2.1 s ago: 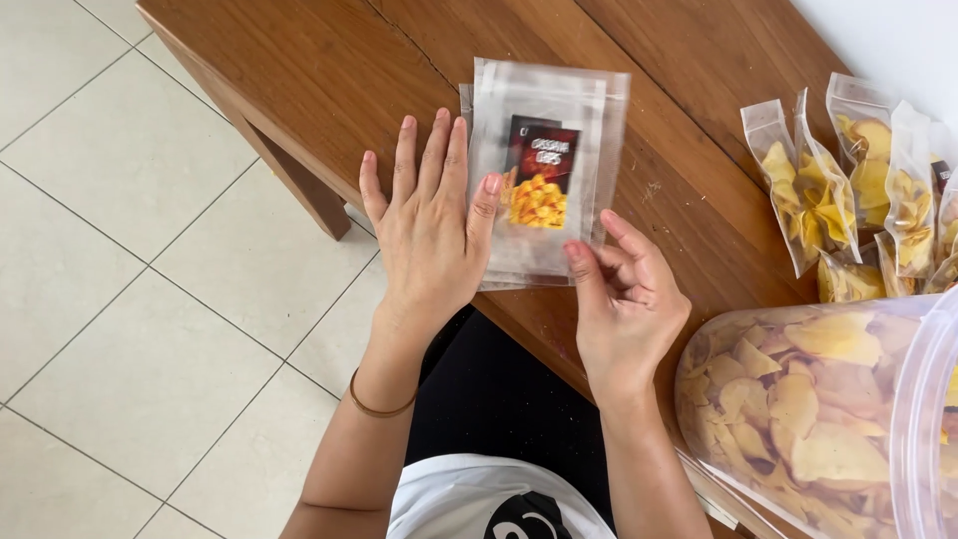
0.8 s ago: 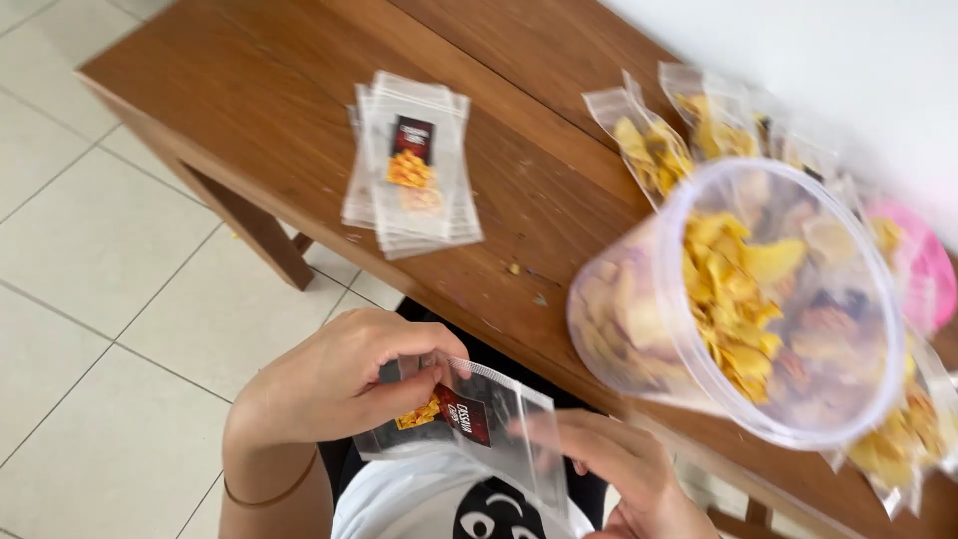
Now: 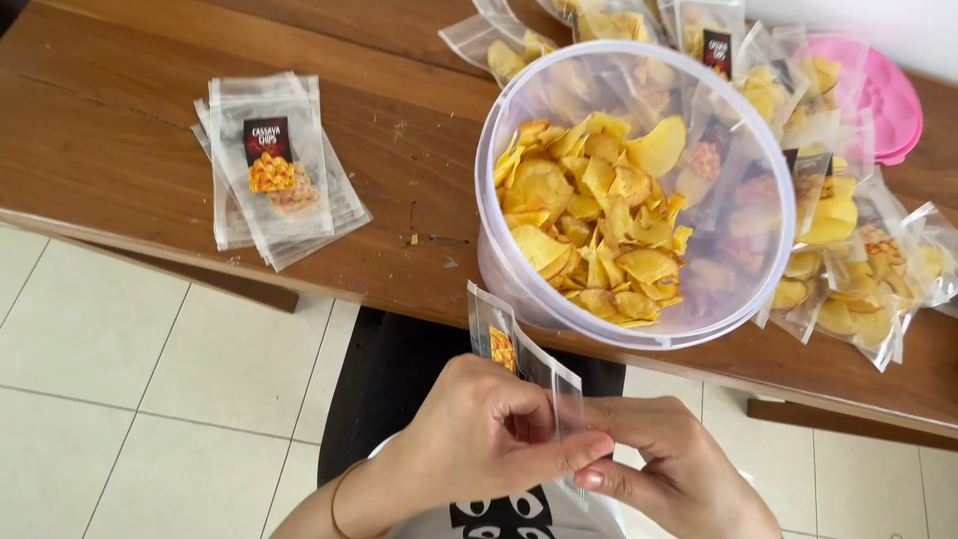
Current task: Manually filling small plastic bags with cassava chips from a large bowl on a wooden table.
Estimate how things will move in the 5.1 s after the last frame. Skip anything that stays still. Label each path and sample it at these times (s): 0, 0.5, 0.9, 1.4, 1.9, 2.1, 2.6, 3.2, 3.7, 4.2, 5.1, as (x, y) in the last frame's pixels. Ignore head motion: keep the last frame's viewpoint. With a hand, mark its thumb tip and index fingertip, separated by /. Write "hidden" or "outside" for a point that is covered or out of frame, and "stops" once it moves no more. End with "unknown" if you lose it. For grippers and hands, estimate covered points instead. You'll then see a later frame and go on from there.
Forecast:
clear cassava chips zip bag: (524, 367) (504, 349) (472, 344) (515, 379) (478, 385) (481, 375) (442, 367) (440, 354) (438, 350) (419, 359) (438, 353)
round yellow cassava chip: hidden hidden hidden hidden hidden hidden hidden (601, 257) (607, 283) (482, 366) hidden
left hand: (605, 446)/(529, 456) (565, 436)/(526, 442) (559, 395)/(513, 417) (606, 465)/(565, 449) (599, 420)/(637, 408) (597, 409)/(661, 433) (545, 359)/(505, 305) (543, 346)/(498, 284) (544, 339)/(497, 279) (527, 368)/(485, 272) (549, 341)/(501, 273)
right hand: (581, 479)/(549, 433) (559, 442)/(542, 379) (558, 399)/(555, 368) (611, 390)/(625, 374) (584, 449)/(586, 415) (564, 464)/(574, 394) (603, 215)/(607, 208) (557, 268)/(538, 270) (677, 306)/(661, 281) (550, 388)/(530, 353) (598, 198)/(625, 205)

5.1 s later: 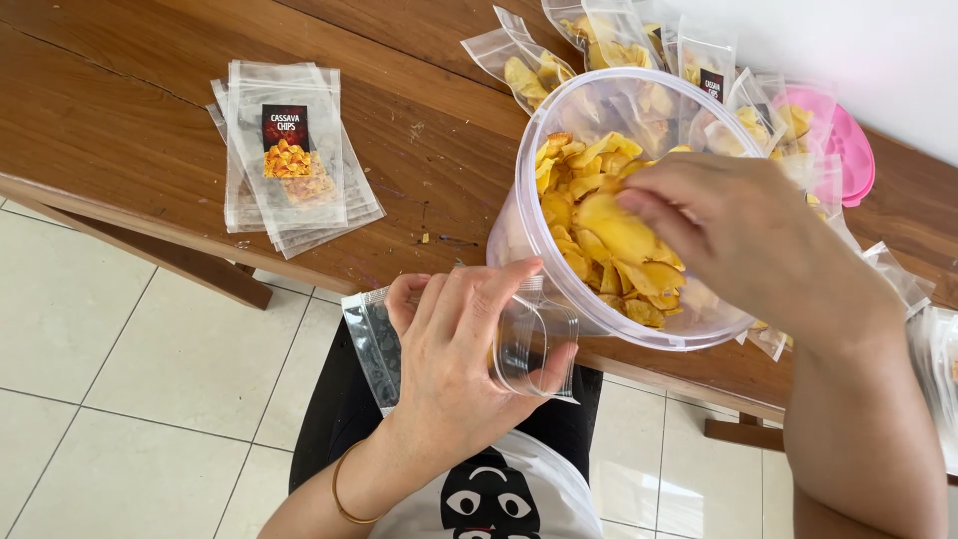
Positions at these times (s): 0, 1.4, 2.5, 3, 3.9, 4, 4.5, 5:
clear cassava chips zip bag: (467, 341) (459, 335) (484, 321) (479, 327) (471, 326) (473, 328) (475, 329) (508, 338)
long yellow cassava chips: (617, 228) (517, 356) (518, 310) (524, 310) hidden hidden hidden hidden
angular yellow cassava chip: hidden hidden (659, 259) (692, 253) (500, 320) (507, 320) (485, 343) (502, 350)
left hand: (572, 336)/(534, 269) (562, 386)/(482, 255) (566, 369)/(517, 251) (580, 334)/(511, 243) (568, 346)/(480, 243) (572, 338)/(490, 244) (554, 342)/(496, 250) (575, 348)/(528, 267)
right hand: (621, 208)/(643, 216) (534, 404)/(539, 321) (628, 280)/(640, 282) (693, 228)/(748, 219) (531, 322)/(539, 305) (553, 288)/(568, 287) (521, 357)/(510, 333) (659, 237)/(655, 213)

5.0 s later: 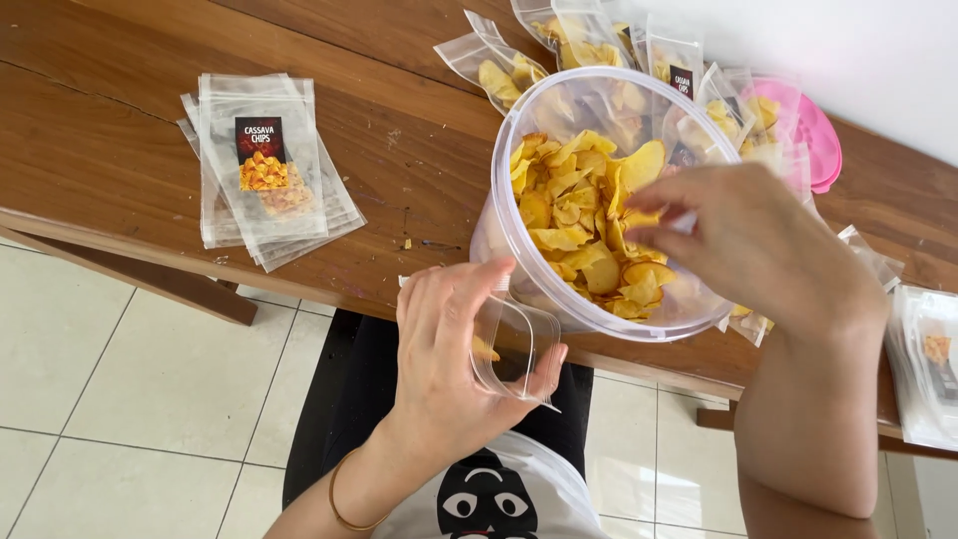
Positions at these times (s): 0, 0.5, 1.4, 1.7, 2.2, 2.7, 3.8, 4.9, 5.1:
clear cassava chips zip bag: (491, 337) (506, 334) (466, 327) (476, 328) (498, 330) stops
curled yellow cassava chip: hidden (628, 227) (531, 349) (502, 326) (504, 354) (512, 358) stops
small bunch of cassava chips: hidden hidden hidden hidden hidden (623, 209) (608, 225) (670, 237) (692, 266)
right hand: (634, 231)/(630, 207) (648, 232)/(641, 217) (554, 355)/(560, 350) (509, 353)/(534, 326) (666, 174)/(649, 142) (634, 233)/(612, 206) (601, 257)/(586, 218) (668, 260)/(639, 221) (664, 294)/(651, 221)

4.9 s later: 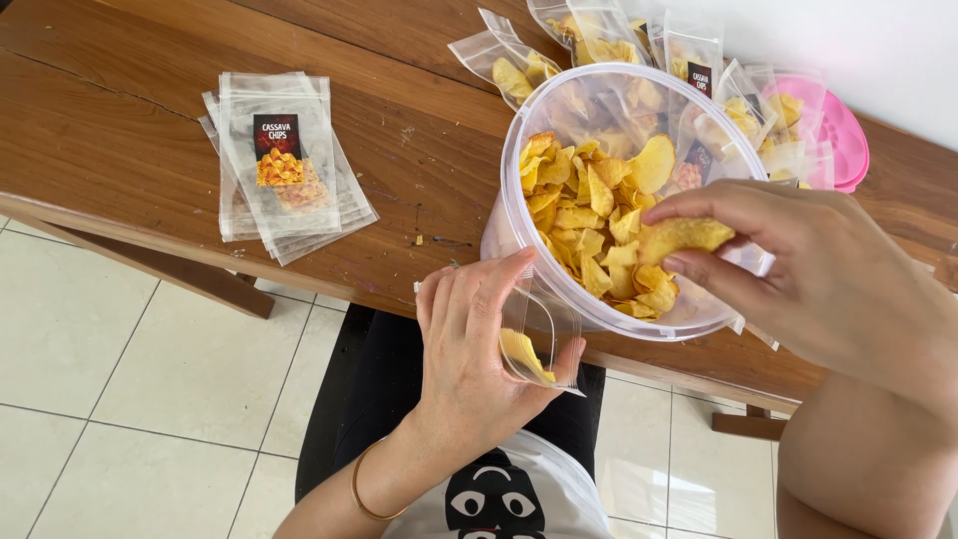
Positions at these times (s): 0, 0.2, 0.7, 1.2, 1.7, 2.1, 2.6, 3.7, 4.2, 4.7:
clear cassava chips zip bag: (509, 329) (508, 330) (486, 330) (477, 326) (488, 325) (484, 325) (474, 344) (568, 421) (698, 495) (745, 425)
curled yellow cassava chip: (524, 353) (523, 353) (521, 361) (496, 348) hidden hidden hidden hidden hidden hidden
small bunch of cassava chips: (683, 238) (703, 268) (585, 334) (522, 318) (502, 343) (486, 329) (455, 338) hidden hidden hidden
left hand: (580, 337)/(530, 257) (582, 332)/(522, 257) (563, 324)/(532, 278) (563, 353)/(484, 248) (568, 350)/(504, 255) (549, 346)/(456, 263) (502, 388)/(484, 310) (581, 391)/(579, 373) (754, 483)/(757, 458) (818, 383)/(816, 386)
right hand: (680, 262)/(651, 222) (673, 297)/(662, 222) (567, 368)/(570, 279) (547, 379)/(562, 270) (558, 373)/(538, 296) (527, 384)/(516, 355) (498, 431)/(497, 392) (637, 402)/(712, 355) (780, 503)/(767, 493) (839, 408)/(811, 411)

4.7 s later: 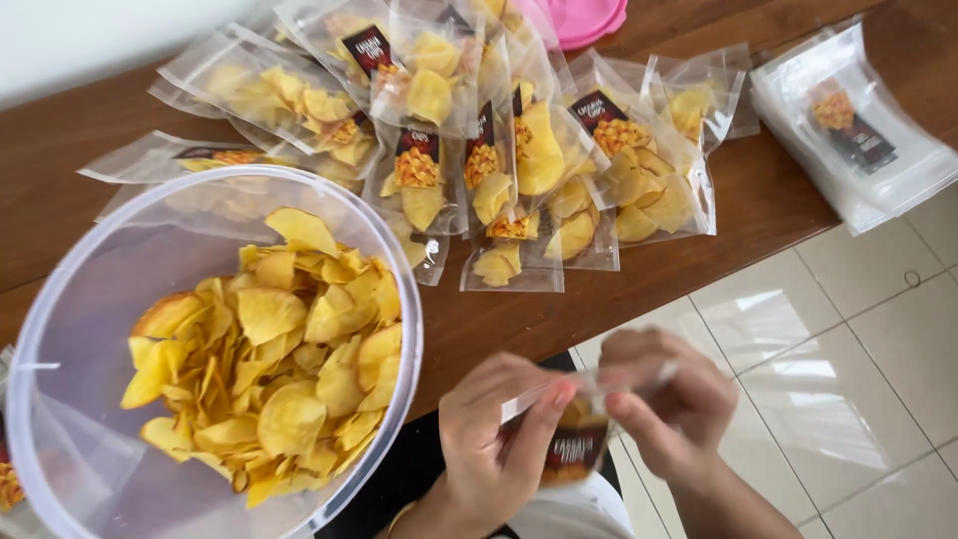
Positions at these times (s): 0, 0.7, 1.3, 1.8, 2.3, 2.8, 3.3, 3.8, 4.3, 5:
clear cassava chips zip bag: (576, 431) (603, 295) (673, 135) (617, 104) (632, 80) (632, 80) (632, 80) hidden hidden hidden
left hand: (568, 394)/(577, 388) (549, 224)/(585, 246) (605, 246)/(580, 209) (627, 255)/(603, 204) (598, 283)/(597, 265) (604, 291)/(596, 245) (458, 438)/(467, 409) (310, 477)/(331, 445) (387, 507)/(381, 478) (395, 410)/(376, 358)
right hand: (614, 397)/(610, 395) (668, 234)/(622, 237) (701, 147)/(743, 120) (659, 97)/(654, 82) (676, 225)/(691, 207) (633, 245)/(652, 223) (598, 225)/(621, 203) (622, 236)/(639, 214) (716, 203)/(713, 215) (645, 212)/(661, 192)

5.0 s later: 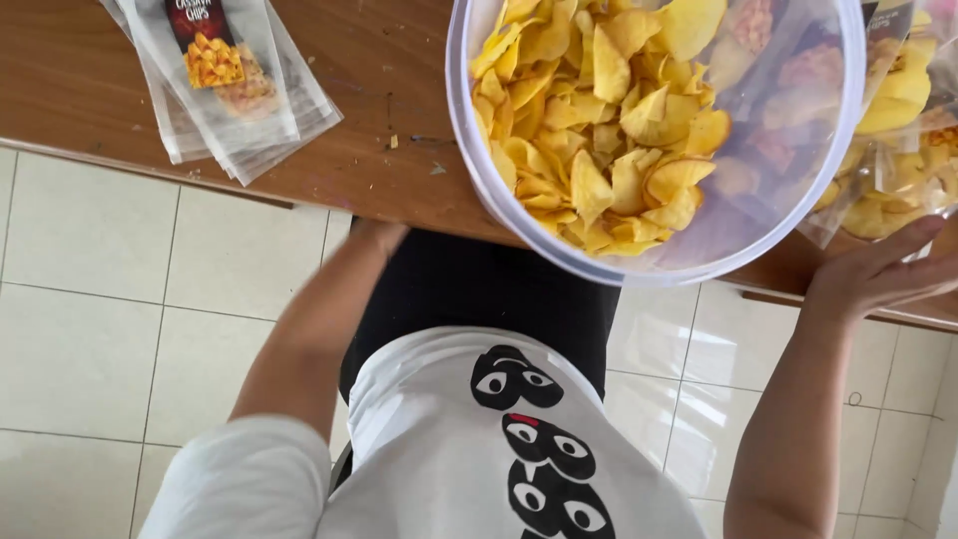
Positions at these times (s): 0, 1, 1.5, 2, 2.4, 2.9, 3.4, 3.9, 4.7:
clear cassava chips zip bag: (208, 42) (208, 42) (208, 42) (208, 42) (208, 42) (208, 42) (177, 38) (203, 4) (430, 288)
left hand: (504, 243)/(505, 188) (557, 332)/(576, 310) (476, 289)/(473, 256) (392, 277)/(366, 277) (230, 268)/(229, 274) (185, 91)/(106, 58) (188, 97)/(101, 48) (290, 143)/(118, 42) (389, 305)/(411, 267)

